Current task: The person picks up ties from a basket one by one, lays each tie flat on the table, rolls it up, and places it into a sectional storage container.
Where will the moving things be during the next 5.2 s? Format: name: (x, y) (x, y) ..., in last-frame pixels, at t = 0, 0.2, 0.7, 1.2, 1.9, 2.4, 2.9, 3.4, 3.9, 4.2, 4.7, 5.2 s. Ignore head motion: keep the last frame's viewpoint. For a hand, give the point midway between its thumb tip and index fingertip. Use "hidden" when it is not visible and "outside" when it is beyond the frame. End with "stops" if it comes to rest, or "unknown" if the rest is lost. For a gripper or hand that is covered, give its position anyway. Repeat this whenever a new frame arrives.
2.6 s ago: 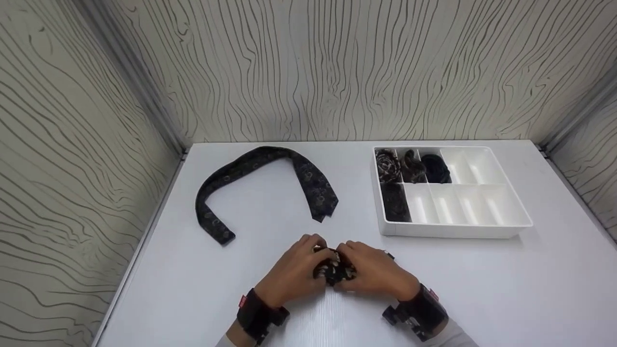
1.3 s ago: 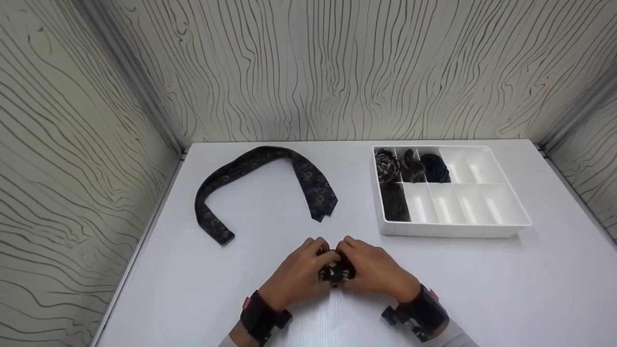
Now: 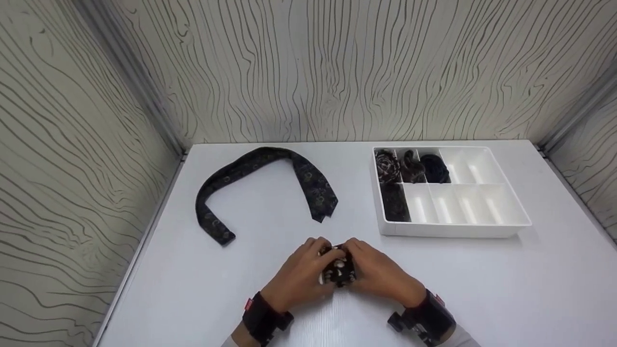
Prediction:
black tie with white floral pattern: (337, 267) (335, 267) (339, 260) (337, 254) (337, 258) (341, 260) (362, 231) (423, 193) (424, 196) (421, 198) stops
left hand: (348, 276) (348, 277) (337, 254) (341, 250) (347, 266) (343, 269) (340, 243) (375, 225) (391, 232) (391, 232) (391, 233) (371, 238)
right hand: (349, 276) (351, 276) (355, 271) (351, 265) (345, 264) (344, 270) (370, 236) (431, 199) (433, 205) (428, 208) (427, 213) (424, 207)

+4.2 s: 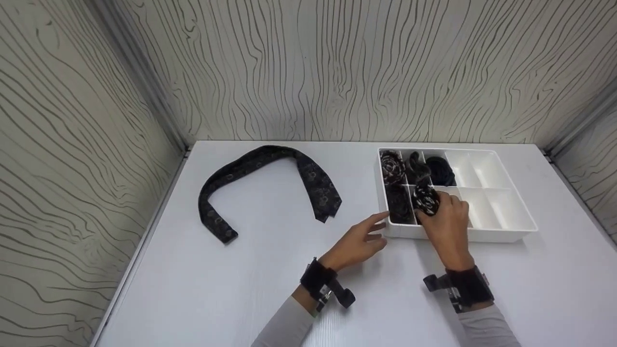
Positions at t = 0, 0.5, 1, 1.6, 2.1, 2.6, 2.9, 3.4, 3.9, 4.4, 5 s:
dark tie with faint ring pattern: (275, 152) (275, 152) (275, 152) (275, 152) (275, 157) (278, 188) (307, 205) (331, 228) (345, 241) (358, 253) (360, 252)
left hand: (396, 234) (396, 235) (375, 239) (285, 221) (243, 233) (247, 233) (240, 230) (214, 215) (206, 223) (217, 229) (220, 237)
right hand: (433, 211) (432, 215) (429, 209) (336, 227) (333, 234) (355, 249) (393, 237) (468, 233) (484, 248) (512, 253) (518, 255)

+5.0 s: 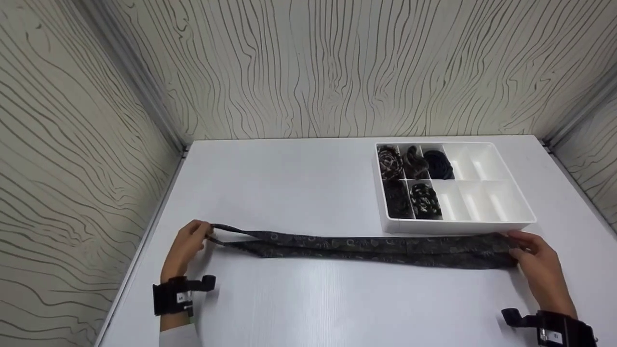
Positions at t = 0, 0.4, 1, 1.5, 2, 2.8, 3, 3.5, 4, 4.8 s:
dark tie with faint ring pattern: (359, 248) (360, 247) (362, 246) (353, 246) (352, 245) (351, 245) (351, 245) (349, 245) (386, 247) (372, 248)
left hand: (219, 236) (221, 236) (221, 243) (222, 244) (235, 241) (250, 241) (257, 240) (271, 242) (269, 254) (275, 252)
right hand: (518, 246) (515, 248) (442, 245) (366, 251) (363, 254) (363, 254) (363, 254) (361, 259) (331, 256) (280, 255)

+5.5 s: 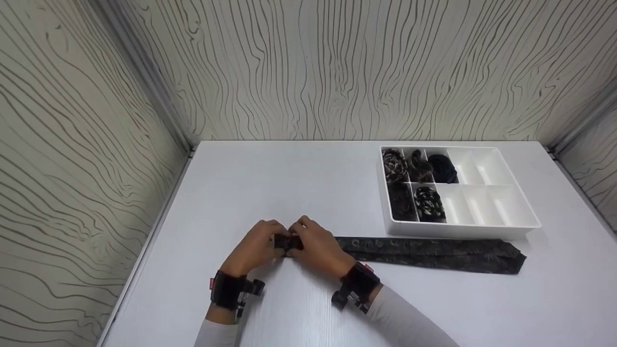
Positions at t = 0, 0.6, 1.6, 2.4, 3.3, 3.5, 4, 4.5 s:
dark tie with faint ring pattern: (376, 250) (376, 250) (383, 254) (383, 256) (384, 258) stops
left hand: (296, 253) (302, 257) (312, 260) (315, 262) (321, 265) (324, 267) (328, 268) (332, 270)
right hand: (296, 250) (300, 257) (313, 258) (318, 258) (326, 265) (327, 265) (330, 264) (334, 267)

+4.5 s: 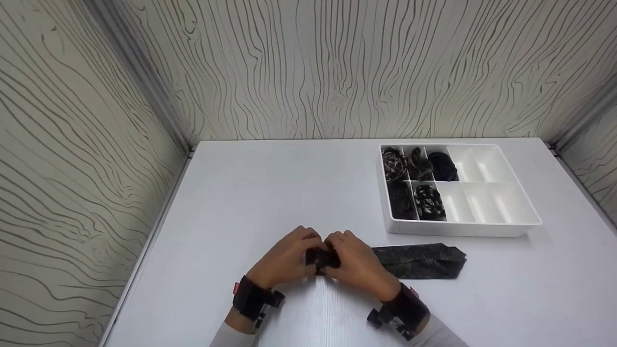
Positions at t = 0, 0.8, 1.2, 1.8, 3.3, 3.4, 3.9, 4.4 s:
dark tie with faint ring pattern: (388, 259) (326, 262) (327, 263) (328, 265) (331, 267) stops
left hand: (332, 270) (335, 274) (336, 274) (338, 275) (341, 276) stops
right hand: (334, 266) (337, 270) (338, 271) (337, 274) (341, 275) stops

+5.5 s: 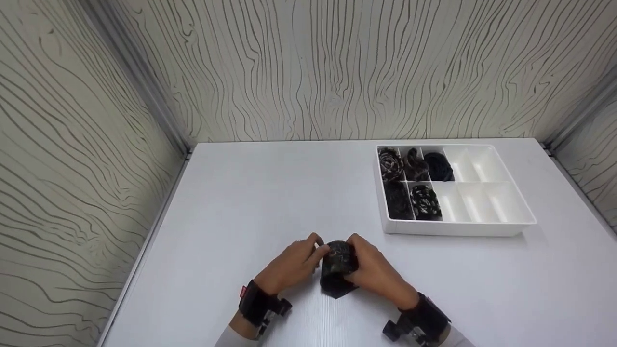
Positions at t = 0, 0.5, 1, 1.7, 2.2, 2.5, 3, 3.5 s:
dark tie with faint ring pattern: (338, 267) (337, 257) (333, 250) (337, 253) (344, 252) (356, 235) (396, 211) (448, 192)
left hand: (338, 257) (346, 252) (343, 252) (347, 262) (343, 251) (340, 232) (360, 227) (384, 224)
right hand: (352, 272) (348, 261) (345, 257) (345, 261) (348, 261) (363, 241) (405, 214) (453, 197)

